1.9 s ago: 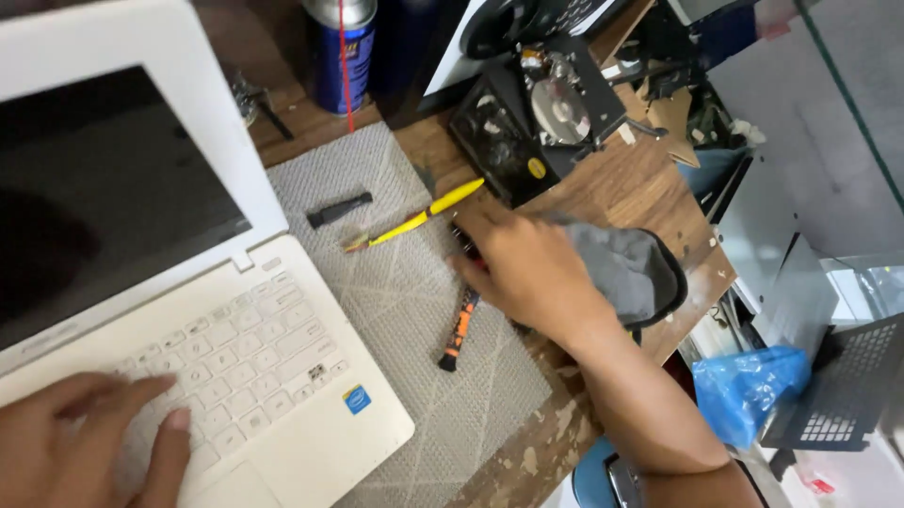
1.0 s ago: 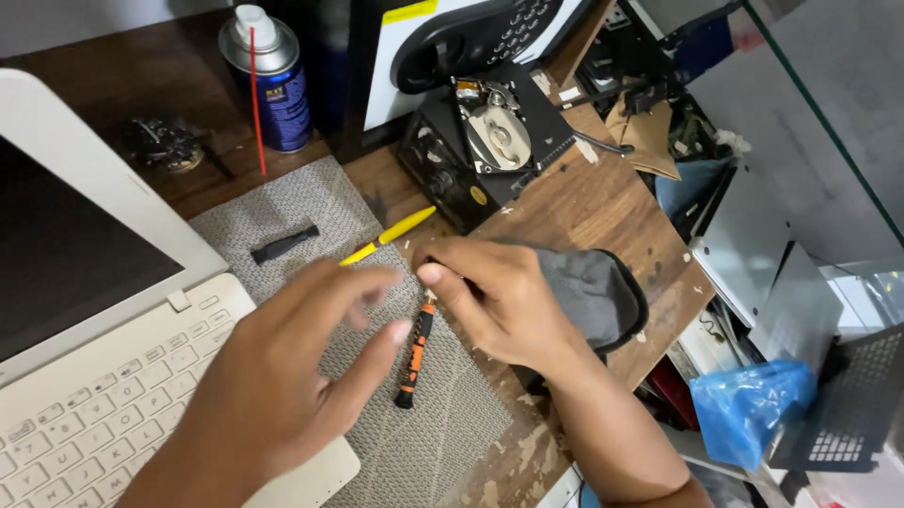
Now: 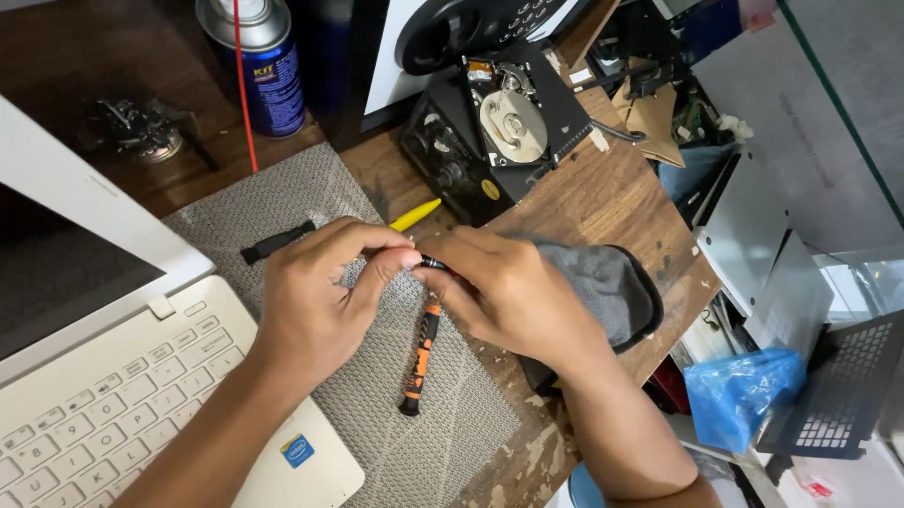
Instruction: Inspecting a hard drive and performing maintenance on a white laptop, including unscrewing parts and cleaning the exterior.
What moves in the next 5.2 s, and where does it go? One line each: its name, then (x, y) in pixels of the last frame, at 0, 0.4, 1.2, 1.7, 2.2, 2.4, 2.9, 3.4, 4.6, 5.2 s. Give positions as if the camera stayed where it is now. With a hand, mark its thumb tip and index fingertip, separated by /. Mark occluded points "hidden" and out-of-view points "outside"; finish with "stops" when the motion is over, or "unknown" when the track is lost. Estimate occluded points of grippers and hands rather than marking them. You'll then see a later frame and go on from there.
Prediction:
red and black screwdriver: (452, 274) (458, 278) (460, 284) (479, 257) (467, 277) (462, 282) (411, 305) outside (341, 429) (436, 378)
small white keycap: hidden hidden hidden hidden outside outside hidden hidden outside (283, 377)
left hand: (412, 253)/(406, 247) (408, 250)/(404, 245) (404, 252)/(406, 249) (363, 226)/(370, 226) (399, 270)/(404, 274) (389, 316)/(389, 319) (140, 495)/(116, 483) outside outside (256, 437)/(255, 381)
right hand: (419, 278)/(415, 254) (416, 283)/(412, 258) (416, 285)/(414, 256) (438, 262)/(434, 230) (419, 268)/(415, 259) (414, 272)/(412, 259) (393, 279)/(380, 249) outside (290, 355)/(280, 321) (362, 323)/(336, 295)

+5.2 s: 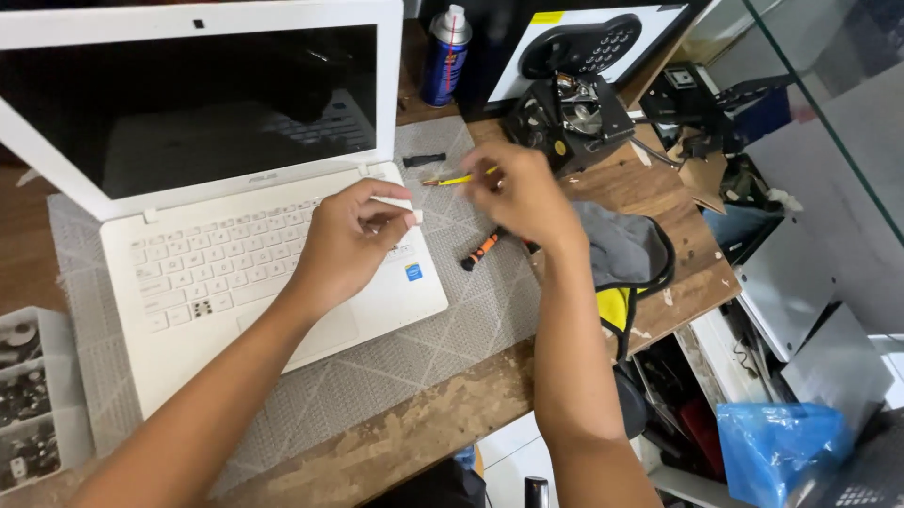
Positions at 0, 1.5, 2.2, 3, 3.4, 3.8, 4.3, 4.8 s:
small white keycap: (417, 216) hidden hidden hidden hidden hidden hidden (311, 290)
left hand: (409, 221)/(413, 196) (329, 306)/(330, 287) (329, 306)/(330, 289) (329, 308)/(330, 290) (332, 305)/(336, 286) (326, 303)/(328, 285) (323, 297)/(321, 267) (314, 295)/(299, 276)
right hand: (469, 192)/(461, 168) outside outside outside outside outside (308, 115)/(303, 121) (300, 269)/(299, 298)

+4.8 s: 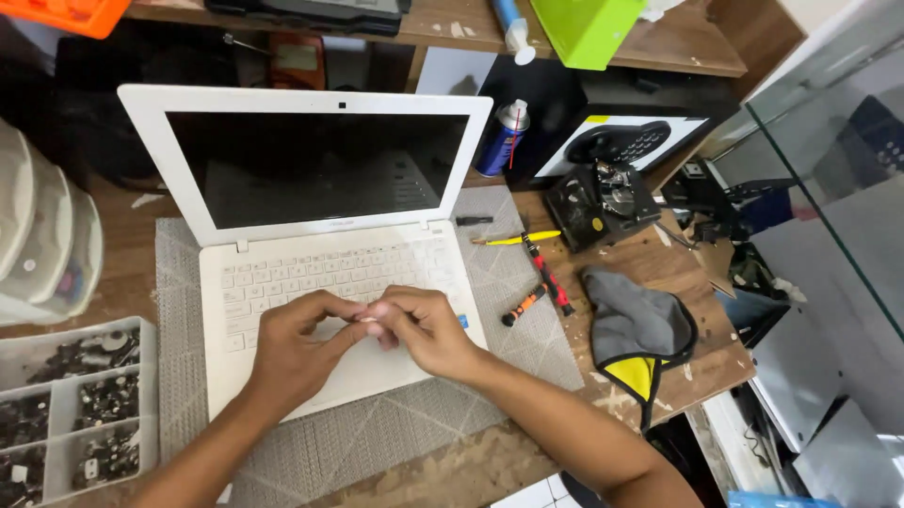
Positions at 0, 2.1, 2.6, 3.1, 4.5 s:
right hand: (371, 302)/(364, 328) (383, 297)/(382, 302) (393, 287)/(387, 286) (383, 295)/(386, 283) (399, 283)/(385, 281)

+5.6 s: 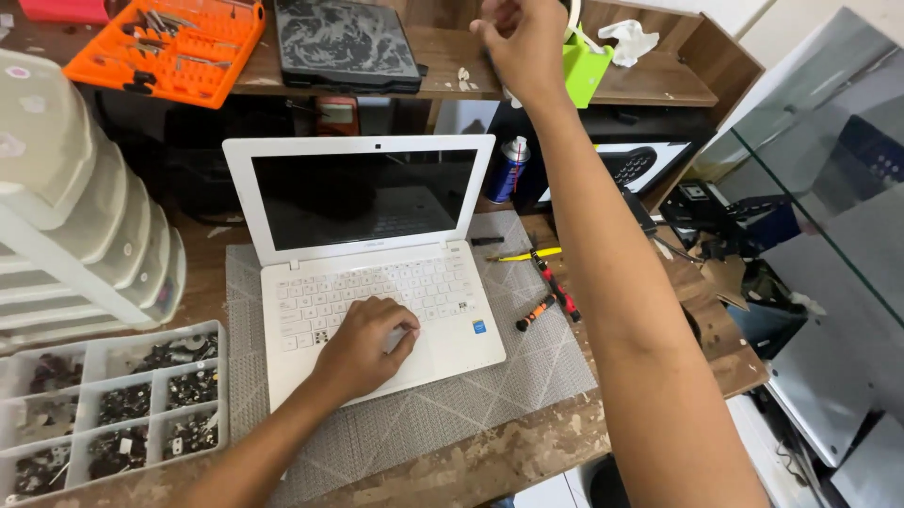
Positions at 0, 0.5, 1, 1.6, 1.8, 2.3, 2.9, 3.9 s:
gray and yellow cloth: (642, 332) (642, 332) (637, 330) (437, 335) (437, 314) (316, 325) (372, 402) (303, 410)
left hand: (414, 336)/(416, 336) (415, 341)/(416, 337) (413, 351)/(416, 344) (279, 363)/(276, 315) (268, 347)/(251, 309) (258, 330)/(258, 306) (312, 364)/(338, 334) (198, 309)/(203, 303)
right hand: (477, 14)/(489, 18) (593, 231)/(608, 223) (640, 324)/(650, 300) (422, 319)/(429, 288) (419, 293)/(433, 264) (302, 301)/(296, 265) (338, 383)/(330, 358) (279, 408)/(249, 389)

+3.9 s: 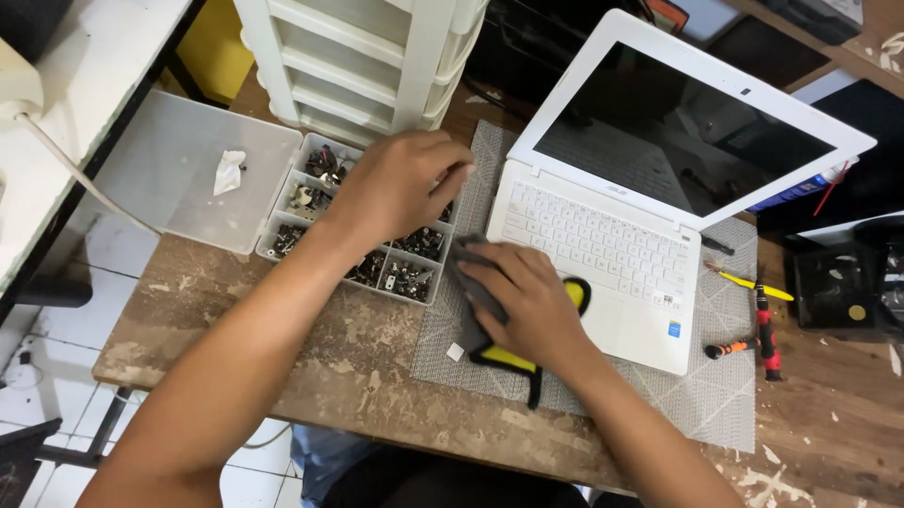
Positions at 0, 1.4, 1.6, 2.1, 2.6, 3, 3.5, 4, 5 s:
white laptop: (621, 200) (621, 200) (621, 200) (621, 200) (621, 200) (621, 200) (621, 200) (621, 200) (652, 259)
gray and yellow cloth: (506, 317) (532, 313) (587, 323) (605, 263) (545, 271) (626, 285) (555, 274) (697, 311) (847, 391)
left hand: (465, 174)/(468, 170) (478, 208)/(478, 204) (499, 250)/(500, 244) (505, 267)/(504, 256) (513, 248)/(501, 249) (506, 268)/(504, 261) (508, 263)/(505, 258) (509, 265)/(508, 260) (682, 177)/(713, 158)
right hand: (473, 300)/(462, 270) (491, 292)/(486, 253) (555, 297)/(559, 262) (575, 225)/(580, 198) (510, 251)/(513, 211) (585, 265)/(604, 227) (517, 259)/(519, 220) (669, 271)/(679, 243) (825, 338)/(845, 316)

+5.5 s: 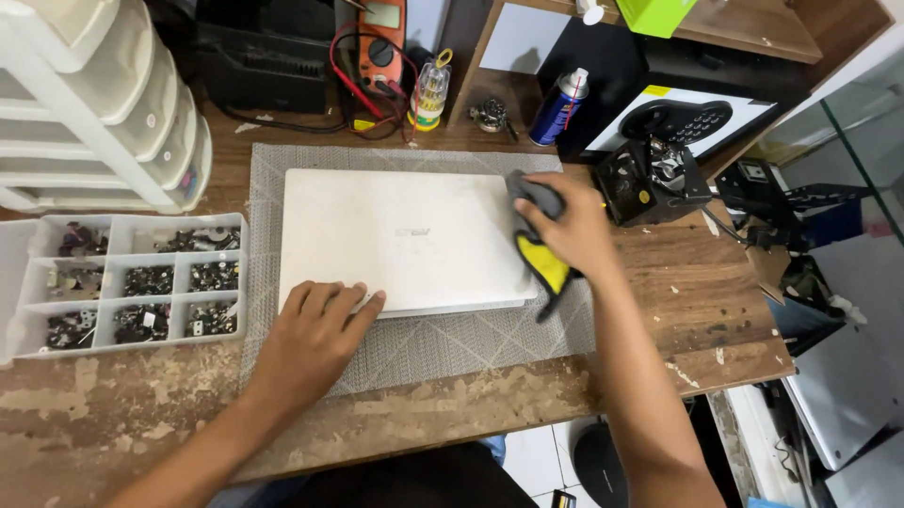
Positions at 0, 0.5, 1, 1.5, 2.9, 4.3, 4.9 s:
white laptop: (407, 240) (400, 243) (400, 243) (400, 243) (401, 244) (397, 254) (393, 254)
gray and yellow cloth: (542, 237) (403, 224) (363, 299) (516, 273) (651, 280) stops
left hand: (356, 317)/(375, 307) (360, 323)/(373, 320) (341, 303)/(350, 285) (353, 319)/(334, 268) (322, 233)/(280, 175) (315, 354)/(336, 293) (313, 312)/(315, 251)
right hand: (518, 204)/(521, 179) (368, 194)/(359, 167) (325, 315)/(299, 287) (497, 256)/(485, 230) (494, 219)/(521, 173) (522, 308)/(520, 297) (574, 250)/(584, 235)

